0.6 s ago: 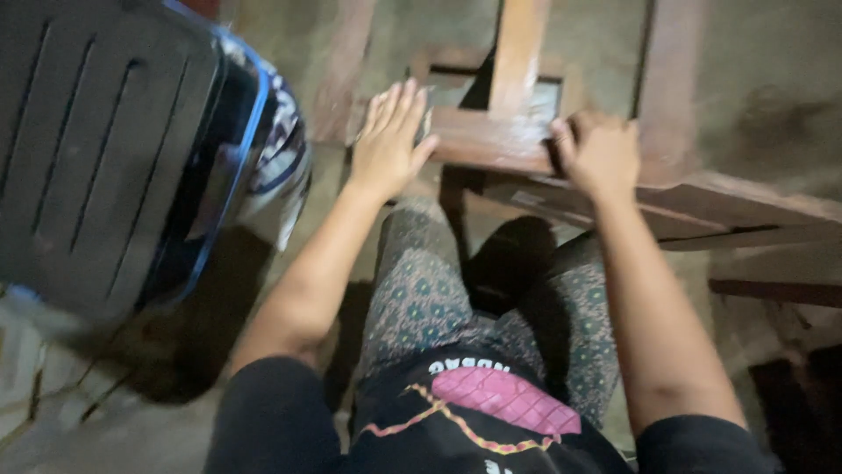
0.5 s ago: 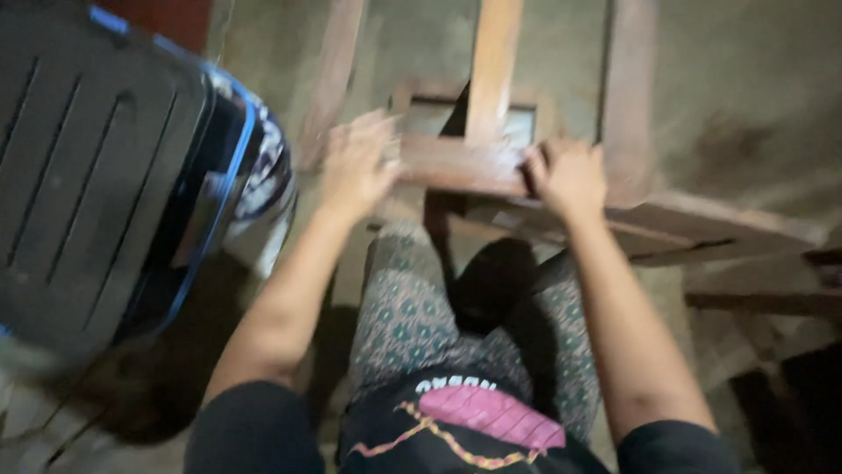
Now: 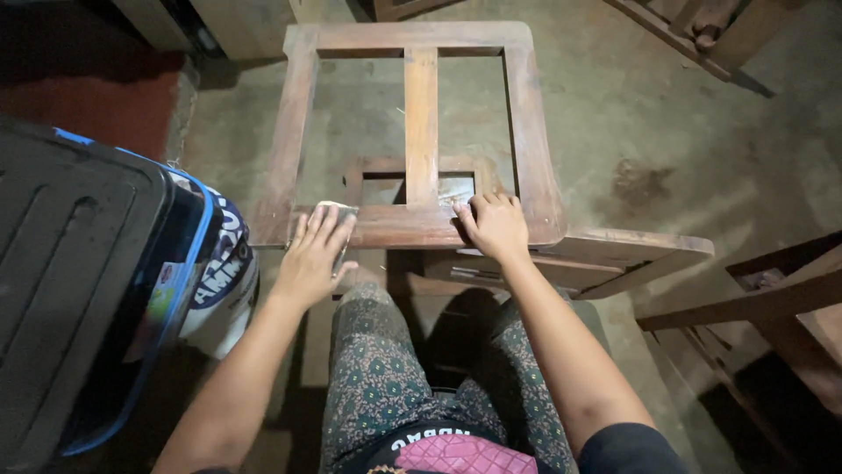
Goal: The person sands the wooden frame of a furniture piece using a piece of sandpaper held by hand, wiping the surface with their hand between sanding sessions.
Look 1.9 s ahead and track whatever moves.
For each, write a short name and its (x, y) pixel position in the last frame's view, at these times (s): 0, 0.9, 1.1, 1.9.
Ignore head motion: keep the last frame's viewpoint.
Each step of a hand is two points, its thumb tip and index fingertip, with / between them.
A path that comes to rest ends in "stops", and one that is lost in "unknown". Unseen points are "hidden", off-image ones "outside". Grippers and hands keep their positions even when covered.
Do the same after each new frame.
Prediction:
folded piece of sandpaper: (335, 226) (313, 216) (322, 216) (436, 214)
left hand: (360, 268)/(351, 217) (349, 244)/(339, 220) (369, 239)/(354, 214) (460, 239)/(454, 214)
right hand: (457, 209)/(470, 209) (461, 209)/(478, 213) (458, 209)/(477, 210) (467, 258)/(477, 203)

